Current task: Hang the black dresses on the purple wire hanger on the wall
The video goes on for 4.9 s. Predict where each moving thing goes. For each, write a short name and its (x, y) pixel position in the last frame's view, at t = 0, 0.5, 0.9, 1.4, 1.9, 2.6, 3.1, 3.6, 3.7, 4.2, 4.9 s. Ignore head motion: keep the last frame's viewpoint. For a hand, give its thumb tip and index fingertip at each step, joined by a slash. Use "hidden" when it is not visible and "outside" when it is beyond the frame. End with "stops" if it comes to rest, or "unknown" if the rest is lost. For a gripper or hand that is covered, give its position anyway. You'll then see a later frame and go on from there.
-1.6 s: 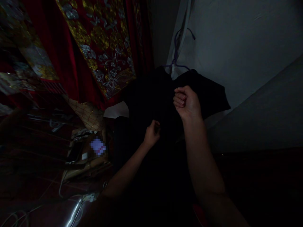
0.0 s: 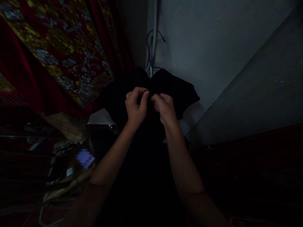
black dress: (146, 148) (141, 145) (141, 150) (146, 173) (145, 155) (143, 158) (150, 146) (146, 143) (147, 137) (134, 144) (146, 142)
purple wire hanger: (150, 71) (150, 71) (150, 71) (150, 71) (150, 71) (154, 74) (149, 68) (147, 67) (145, 58) (119, 97) (163, 60)
left hand: (148, 91)/(148, 94) (113, 71)/(114, 75) unknown
right hand: (152, 94)/(153, 100) (150, 117)/(151, 121) (147, 128)/(149, 132) (143, 130)/(140, 126) (161, 94)/(157, 93) (165, 103)/(161, 105) (200, 79)/(197, 83) (209, 74)/(188, 79) (232, 55)/(196, 67) (156, 106)/(154, 95) (201, 80)/(193, 86)

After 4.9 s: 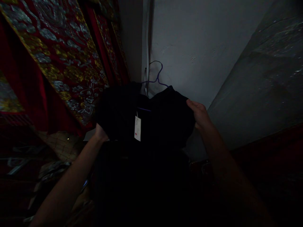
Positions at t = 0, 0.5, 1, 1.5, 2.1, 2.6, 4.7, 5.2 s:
black dress: (144, 158) (147, 162) (141, 164) (140, 166) (145, 164) (144, 163) (138, 158) (139, 158)
purple wire hanger: (156, 85) (151, 92) stops
left hand: (104, 111)/(120, 115) (128, 132)/(125, 128) (132, 137)/(130, 134) (127, 140)/(119, 136) (143, 159)/(142, 158) (143, 159)/(144, 161) unknown
right hand: (187, 101)/(183, 104) (190, 113)/(189, 114) (144, 133)/(142, 138) (139, 150)/(141, 158) (147, 155)/(144, 150) (144, 153)/(147, 162) (156, 160)/(155, 162) (157, 161)/(155, 162)

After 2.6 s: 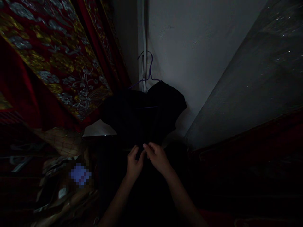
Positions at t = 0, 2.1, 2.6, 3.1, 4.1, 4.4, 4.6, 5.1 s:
black dress: (144, 154) (139, 150) (140, 150) (138, 147) (141, 149) (139, 154) (143, 164) (148, 167)
right hand: (144, 145)/(147, 153) (156, 151)/(155, 153) (157, 152)/(155, 153) (151, 129)/(148, 131) (151, 122)/(150, 126) (153, 134)/(154, 139) (152, 138)/(152, 140) (149, 130)/(148, 131)

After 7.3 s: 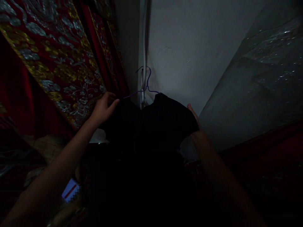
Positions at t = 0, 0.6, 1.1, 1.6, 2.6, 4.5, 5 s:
black dress: (144, 158) (149, 155) (125, 178) (113, 162) (138, 161) (139, 159) (135, 158)
purple wire hanger: (146, 93) (154, 82) (124, 124) (100, 116) (141, 92) stops
left hand: (119, 99)/(117, 96) (129, 95)/(130, 92) (132, 126)/(137, 126) (107, 119)/(110, 125) (136, 126)/(127, 122) (144, 107)/(146, 106) (101, 103)/(103, 105)
right hand: (183, 101)/(174, 106) (183, 107)/(178, 105) (143, 160)/(142, 158) (153, 118)/(153, 113) (182, 109)/(178, 108) (148, 106)/(147, 112) (144, 134)/(144, 140)

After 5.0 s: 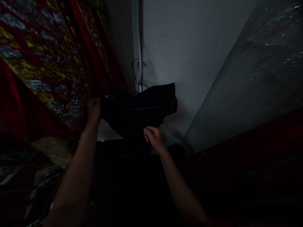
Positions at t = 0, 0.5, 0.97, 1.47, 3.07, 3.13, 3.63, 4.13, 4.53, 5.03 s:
black dress: (137, 154) (142, 168) (142, 176) (137, 167) (138, 150) (139, 147) (128, 164) (141, 161) (136, 148) (138, 153)
purple wire hanger: (137, 90) (137, 90) (137, 90) (137, 90) (135, 82) (133, 80) (115, 111) (147, 102) (140, 74) (144, 89)
left hand: (99, 101)/(101, 104) (122, 136)/(125, 138) (139, 137)/(142, 134) (122, 144)/(121, 143) (117, 90)/(117, 93) (119, 89)/(118, 91) (135, 101)/(137, 98) (128, 123)/(135, 128) (128, 129)/(124, 125) (133, 145)/(132, 143)
right hand: (144, 131)/(145, 136) (143, 138)/(145, 140) (143, 138)/(144, 141) (153, 107)/(157, 112) (200, 83)/(174, 93) (207, 76)/(177, 89) (139, 132)/(140, 108) (167, 123)/(171, 105) (160, 105)/(167, 81) (138, 144)/(142, 149)

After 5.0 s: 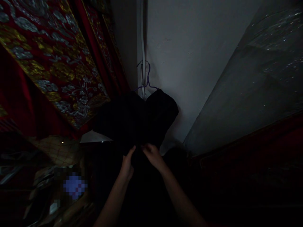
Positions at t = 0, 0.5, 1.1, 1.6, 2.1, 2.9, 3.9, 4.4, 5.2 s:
black dress: (140, 154) (138, 156) (147, 157) (150, 159) (138, 160) (145, 179) (146, 166) (151, 158) (151, 155)
purple wire hanger: (147, 89) (147, 89) (147, 89) (147, 89) (147, 89) (147, 89) (152, 94) (149, 89) (151, 82)
left hand: (135, 146)/(133, 144) (128, 148)/(126, 144) (150, 151)/(151, 152) (150, 106)/(153, 104) unknown
right hand: (140, 145)/(143, 150) (142, 146)/(143, 152) (151, 102)/(152, 109) (153, 102)/(152, 110) (147, 140)/(147, 147) (147, 139)/(147, 143) (163, 116)/(162, 119) unknown

